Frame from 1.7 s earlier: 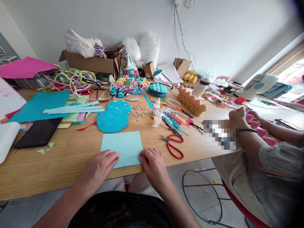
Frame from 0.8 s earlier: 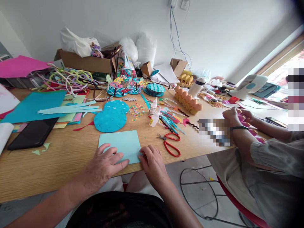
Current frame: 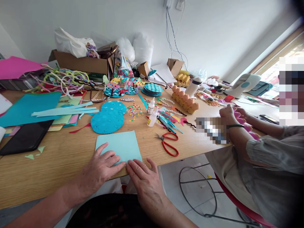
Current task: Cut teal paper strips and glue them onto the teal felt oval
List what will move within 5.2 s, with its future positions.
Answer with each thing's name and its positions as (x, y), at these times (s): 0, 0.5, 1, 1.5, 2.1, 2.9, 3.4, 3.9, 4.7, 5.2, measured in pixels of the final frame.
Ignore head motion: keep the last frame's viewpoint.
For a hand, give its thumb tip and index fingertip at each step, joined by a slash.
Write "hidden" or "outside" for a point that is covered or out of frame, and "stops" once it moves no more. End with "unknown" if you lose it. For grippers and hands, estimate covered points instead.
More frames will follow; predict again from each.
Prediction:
left hand: (115, 162)/(125, 164) (115, 162)/(126, 164) (103, 165)/(109, 161) (98, 164)/(103, 167) (95, 165)/(102, 167) (93, 165)/(101, 165) (82, 168)/(93, 165) (97, 187)/(106, 173) (85, 191)/(97, 176) (102, 187)/(114, 170)
right hand: (132, 177)/(125, 165) (136, 172)/(126, 163) (131, 174)/(122, 166) (129, 177)/(120, 171) (124, 179)/(114, 173) (114, 181)/(102, 174) (131, 175)/(110, 162) (113, 186)/(105, 174) (150, 174)/(139, 164) (115, 187)/(108, 170)

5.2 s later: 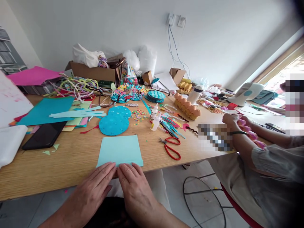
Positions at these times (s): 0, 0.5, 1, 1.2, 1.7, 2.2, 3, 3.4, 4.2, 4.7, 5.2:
left hand: (110, 183)/(120, 168) (96, 189)/(106, 171) (101, 187)/(111, 169) (109, 184)/(116, 167) (87, 181)/(94, 163) (100, 160)/(98, 165) (105, 165)/(97, 171) (96, 158)/(91, 166) (97, 184)/(108, 173) (86, 189)/(102, 178) (102, 181)/(107, 177)
right hand: (121, 185)/(115, 168) (143, 180)/(136, 167) (137, 182)/(128, 166) (131, 182)/(124, 167) (153, 170)/(143, 158) (128, 180)/(118, 174) (124, 178)/(115, 173) (127, 180)/(116, 171) (133, 178)/(126, 167) (150, 174)/(141, 165) (167, 148)/(169, 148)

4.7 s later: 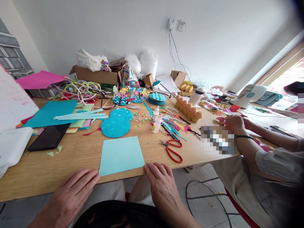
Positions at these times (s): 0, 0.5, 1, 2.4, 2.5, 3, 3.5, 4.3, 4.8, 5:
red-handled scissors: (171, 148) (171, 146) (172, 147) (154, 174) (157, 176) (170, 172) (157, 172) (151, 173) stops
left hand: (88, 191)/(103, 180) (104, 183)/(109, 178) (147, 188)/(153, 185) (145, 175)/(152, 173) (147, 177)/(155, 174) (131, 163)/(134, 165) (134, 162)/(132, 168) (132, 167)/(143, 170) (134, 167)/(144, 172) (136, 170)/(144, 172)
right hand: (151, 177)/(142, 168) (168, 150)/(170, 150) (167, 154)/(166, 152) (144, 181)/(140, 186) (147, 179)/(139, 177) (159, 169)/(163, 183) (151, 175)/(158, 186) (145, 176)/(150, 186) stops

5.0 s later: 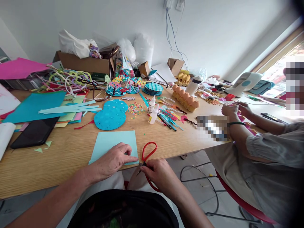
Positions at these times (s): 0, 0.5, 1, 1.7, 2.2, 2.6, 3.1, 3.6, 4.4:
red-handled scissors: (147, 163) (146, 163) (143, 163) (141, 164) (139, 164) (138, 165) (139, 165) (138, 165) (135, 166)
left hand: (132, 161)/(141, 162) (132, 162)/(141, 162) (130, 159)/(136, 161) (129, 158)/(133, 163) (128, 157)/(134, 163) (129, 158)/(133, 163) (123, 156)/(128, 162) (122, 159)/(130, 161) (122, 158)/(130, 162)
right hand: (141, 167)/(148, 176) (140, 168)/(147, 178) (138, 169)/(142, 178) (137, 171)/(140, 180) (135, 171)/(138, 180) (133, 171)/(135, 179) (133, 171)/(137, 179) (133, 171)/(136, 177) (129, 173)/(132, 178)

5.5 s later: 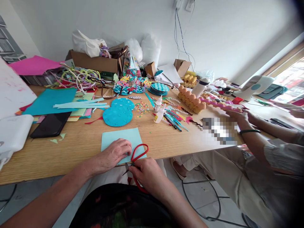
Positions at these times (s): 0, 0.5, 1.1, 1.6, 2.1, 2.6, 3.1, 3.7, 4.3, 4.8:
light teal paper sheet: (123, 146) (129, 145) stops
red-handled scissors: (136, 163) (141, 162) (141, 161) (139, 163) (135, 163) (135, 163) (132, 165) (130, 167) (128, 168) (124, 169)
left hand: (130, 154)/(130, 158) (138, 153)/(136, 158) (127, 154)/(133, 157) (126, 155)/(133, 157) (128, 154)/(129, 158) (120, 156)/(127, 158) (120, 156)/(127, 158) (121, 157)/(128, 158) (121, 156)/(121, 160) (121, 157)/(121, 160)
right hand: (130, 168)/(134, 174) (136, 166)/(139, 172) (135, 166)/(139, 173) (132, 169)/(138, 176) (129, 168)/(134, 174) (129, 168)/(135, 176) (127, 170)/(132, 178) (123, 171)/(129, 178) (120, 173)/(125, 179) (117, 174)/(123, 179)

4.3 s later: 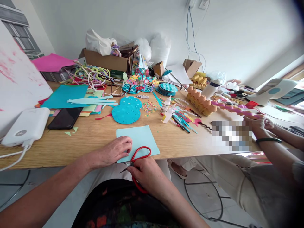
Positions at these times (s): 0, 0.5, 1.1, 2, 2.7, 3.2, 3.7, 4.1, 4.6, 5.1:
red-handled scissors: (136, 164) (133, 164) (142, 171) (181, 137) (184, 139) stops
light teal paper strip: hidden hidden hidden hidden (141, 155) (141, 147) (142, 128) (136, 128) (132, 128) (96, 92)
left hand: (129, 153)/(129, 156) (129, 153)/(129, 156) (129, 153)/(129, 156) (127, 158)/(128, 153) (126, 161)/(129, 160) (131, 146)/(134, 141) (138, 126)/(135, 134) (133, 122)/(128, 131) (129, 120)/(126, 124) (91, 89)/(90, 90)
right hand: (128, 169)/(133, 175) (125, 169)/(130, 175) (135, 174)/(142, 184) (176, 138)/(175, 138) (155, 159)/(155, 155) (159, 148)/(158, 150) (155, 136)/(155, 140) (153, 133)/(154, 137) (151, 134)/(152, 139) (155, 135)/(156, 142)

